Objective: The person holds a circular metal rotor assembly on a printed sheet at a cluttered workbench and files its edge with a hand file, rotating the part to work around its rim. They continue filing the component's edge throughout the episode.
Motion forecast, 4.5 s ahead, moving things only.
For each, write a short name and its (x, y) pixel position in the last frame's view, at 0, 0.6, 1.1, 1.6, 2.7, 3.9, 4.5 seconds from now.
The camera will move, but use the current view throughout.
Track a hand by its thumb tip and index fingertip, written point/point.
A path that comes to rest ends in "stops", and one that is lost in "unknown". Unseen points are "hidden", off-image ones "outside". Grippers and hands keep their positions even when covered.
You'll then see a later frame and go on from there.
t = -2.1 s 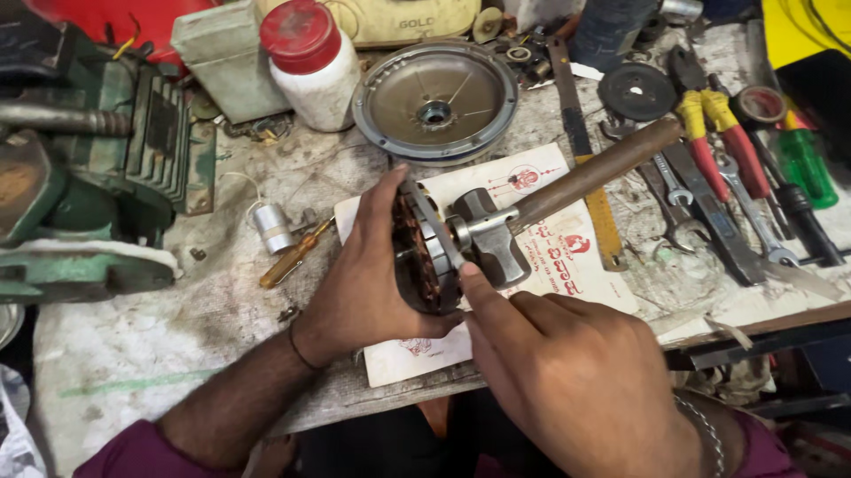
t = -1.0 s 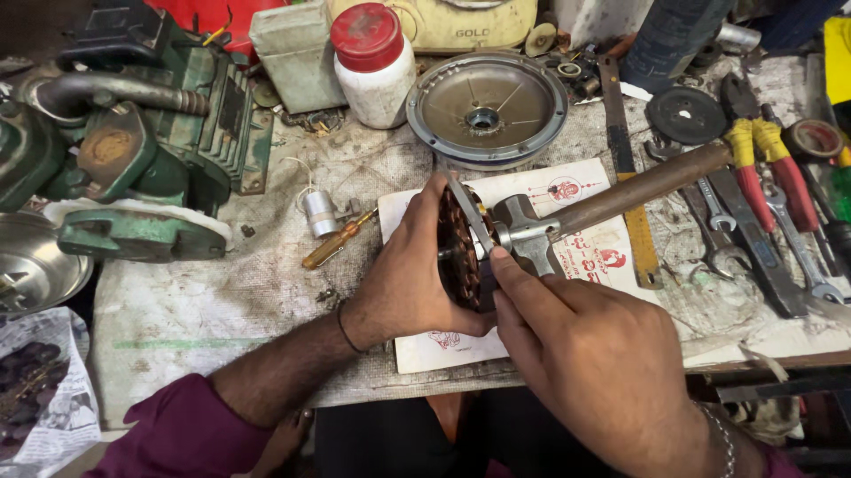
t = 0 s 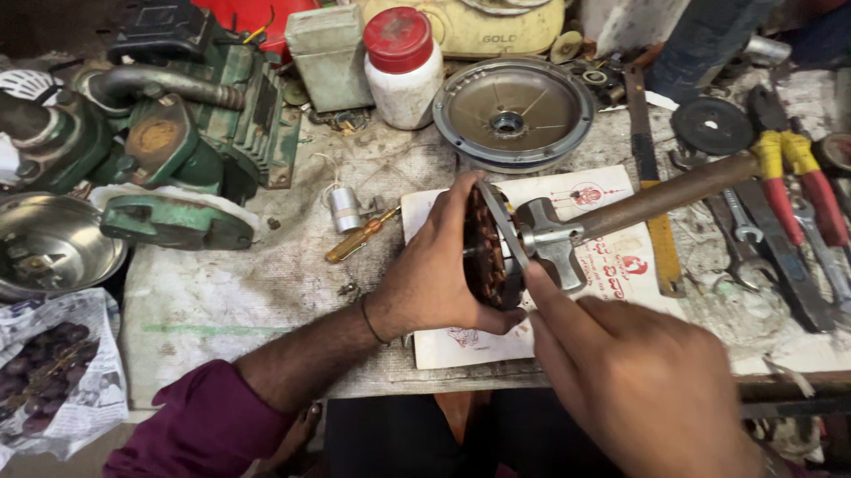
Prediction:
round metal rotor with copper windings: (493, 250) (590, 260) (651, 225) (580, 194) (574, 160) (592, 159) (610, 164)
hand file with black and yellow handle: (507, 231) (606, 236) (764, 158) (638, 157) (590, 175) (619, 169) (649, 184)
left hand: (522, 322)/(476, 169) (615, 338)/(561, 186) (643, 220)/(613, 193) (572, 209)/(542, 203) (585, 202)/(570, 123) (606, 199)/(585, 110) (629, 207)/(603, 119)
right hand: (539, 323)/(533, 266) (667, 343)/(660, 292) (739, 223)/(764, 178) (629, 205)/(643, 178) (610, 211)/(604, 188) (631, 212)/(629, 185) (665, 226)/(665, 202)

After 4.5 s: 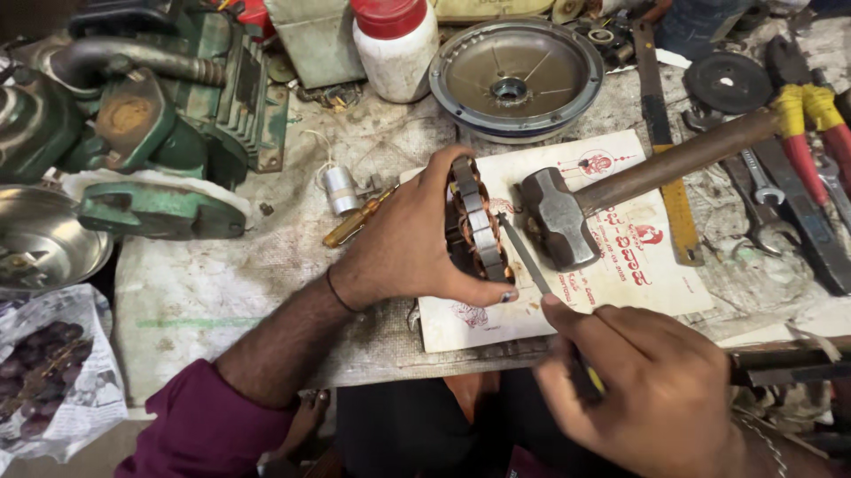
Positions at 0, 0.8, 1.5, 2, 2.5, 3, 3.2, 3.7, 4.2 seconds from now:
round metal rotor with copper windings: (479, 223) (462, 206) (457, 192) (464, 189) (464, 180) (459, 182) (456, 178) (462, 184) (463, 182)
hand file with black and yellow handle: (528, 263) (521, 287) (514, 188) (499, 195) (501, 191) (504, 190) (497, 179) stops
left hand: (505, 295)/(469, 149) (499, 290)/(443, 115) (478, 235)/(466, 137) (491, 232)/(464, 107) (492, 230)/(460, 95) (492, 264)/(449, 91) (488, 247)/(437, 87) (491, 234)/(459, 121) (487, 223)/(455, 128)
right hand: (554, 337)/(550, 298) (549, 346)/(545, 307) (565, 291)/(558, 223) (542, 308)/(537, 244) (532, 281)/(529, 233) (521, 265)/(519, 222) (524, 264)/(519, 220) (536, 277)/(529, 224) (527, 266)/(541, 262)

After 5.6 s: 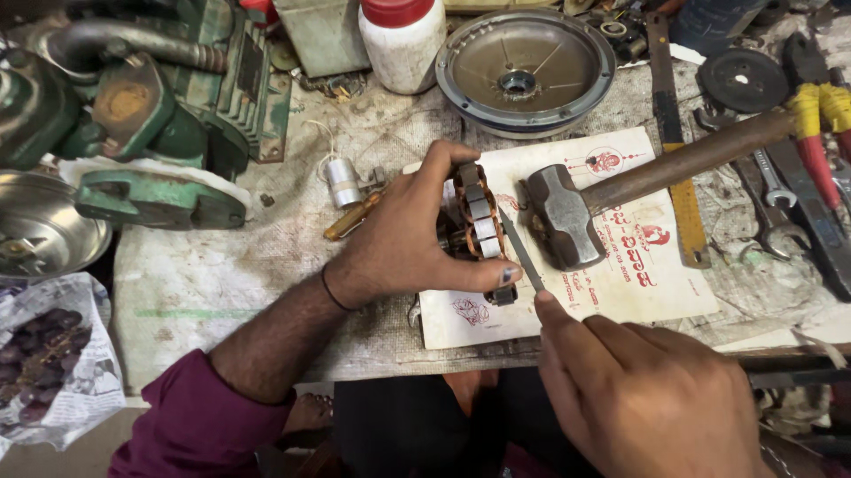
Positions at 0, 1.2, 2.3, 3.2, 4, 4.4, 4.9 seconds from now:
round metal rotor with copper windings: (483, 230) (469, 223) (463, 230) (457, 216) (424, 183) (429, 186) (416, 180)
hand file with black and yellow handle: (523, 256) (510, 250) (496, 242) (493, 220) (477, 213) (472, 208) (458, 200)
left hand: (503, 270)/(473, 161) (493, 277)/(460, 153) (485, 251)/(459, 182) (492, 282)/(440, 134) (461, 246)/(414, 111) (455, 234)/(423, 124) (446, 233)/(408, 116)
right hand: (548, 331)/(542, 296) (547, 335)/(540, 295) (515, 314)/(508, 269) (535, 315)/(535, 296) (504, 293)/(498, 255) (515, 303)/(508, 261) (499, 297)/(493, 255)

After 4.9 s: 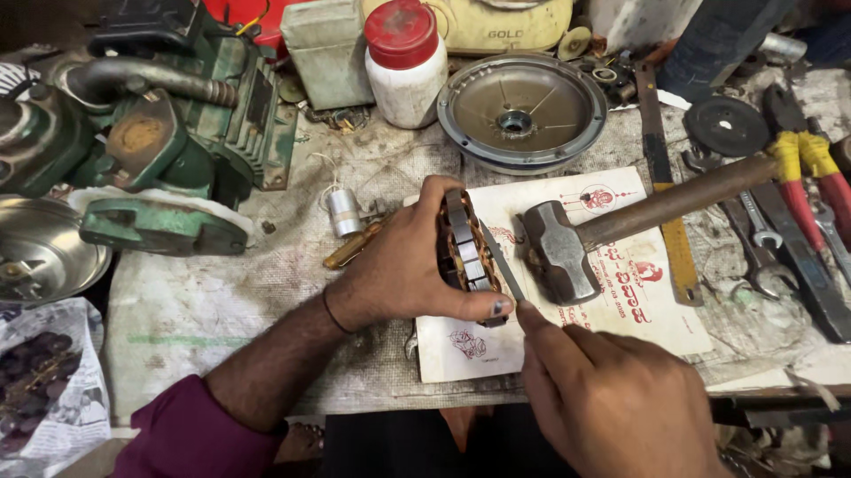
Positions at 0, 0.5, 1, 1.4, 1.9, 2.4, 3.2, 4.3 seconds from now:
round metal rotor with copper windings: (471, 255) (458, 247) (453, 240) (443, 224) (436, 213) (424, 200) (420, 190) (397, 151)
hand file with black and yellow handle: (504, 270) (497, 272) (497, 270) (484, 245) (472, 224) (473, 230) (462, 227) (445, 186)
left hand: (502, 309)/(461, 194) (486, 296)/(447, 189) (481, 289)/(443, 186) (469, 266)/(436, 178) (456, 287)/(412, 144) (445, 246)/(412, 148) (434, 224)/(414, 144) (420, 192)/(382, 92)
right hand: (545, 365)/(538, 324) (534, 356)/(525, 320) (522, 351)/(515, 303) (521, 330)/(515, 293) (506, 309)/(501, 273) (500, 304)/(492, 265) (491, 305)/(484, 259) (482, 271)/(482, 236)

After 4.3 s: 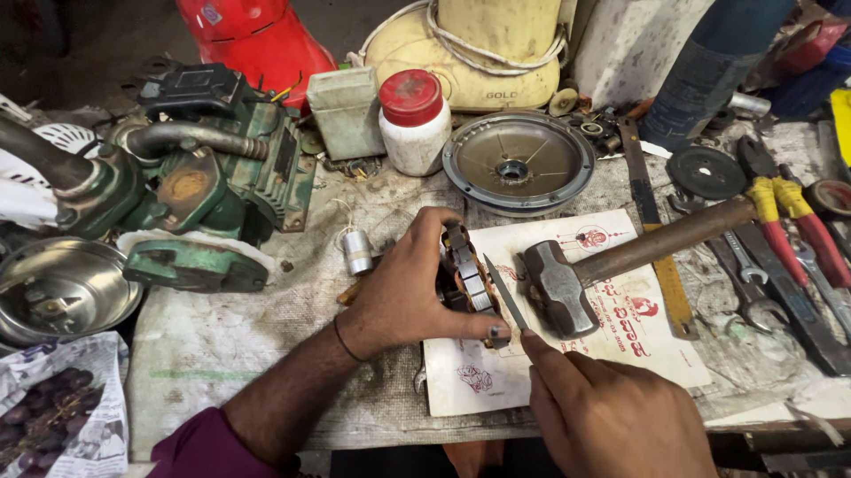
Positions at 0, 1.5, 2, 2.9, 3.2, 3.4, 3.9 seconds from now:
round metal rotor with copper windings: (471, 280) (445, 248) (437, 242) (450, 240) (454, 242) (455, 244) (456, 250)
hand file with black and yellow handle: (508, 299) (485, 262) (491, 257) (483, 250) (489, 258) (489, 253) (491, 263)
left hand: (501, 330)/(451, 215) (467, 296)/(437, 192) (458, 293)/(431, 185) (471, 292)/(444, 184) (477, 297)/(448, 184) (478, 301)/(450, 183) (478, 308)/(451, 186)
right hand: (556, 398)/(551, 357) (520, 347)/(515, 305) (524, 342)/(522, 302) (517, 335)/(514, 295) (521, 340)/(518, 300) (519, 332)/(518, 298) (520, 341)/(511, 300)

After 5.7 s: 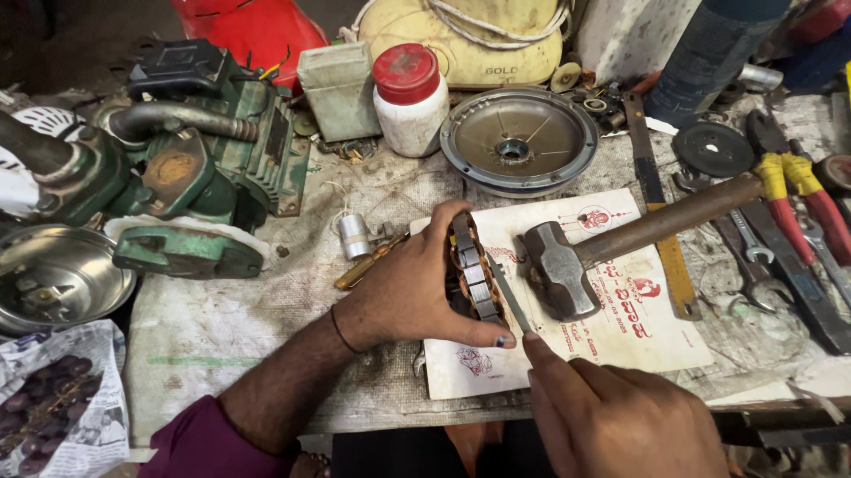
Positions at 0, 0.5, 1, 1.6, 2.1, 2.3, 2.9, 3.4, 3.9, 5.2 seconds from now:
hand file with black and yellow handle: (512, 300) (506, 288) (487, 258) (494, 265) (498, 272) (493, 260) (499, 274) (497, 266) (497, 275) (533, 278)
right hand: (541, 387)/(536, 339) (530, 372)/(521, 317) (533, 355)/(516, 304) (542, 378)/(525, 311) (518, 372)/(512, 304) (530, 364)/(523, 309) (527, 381)/(525, 320) (541, 388)/(531, 322) (537, 392)/(535, 327) (564, 369)/(559, 322)

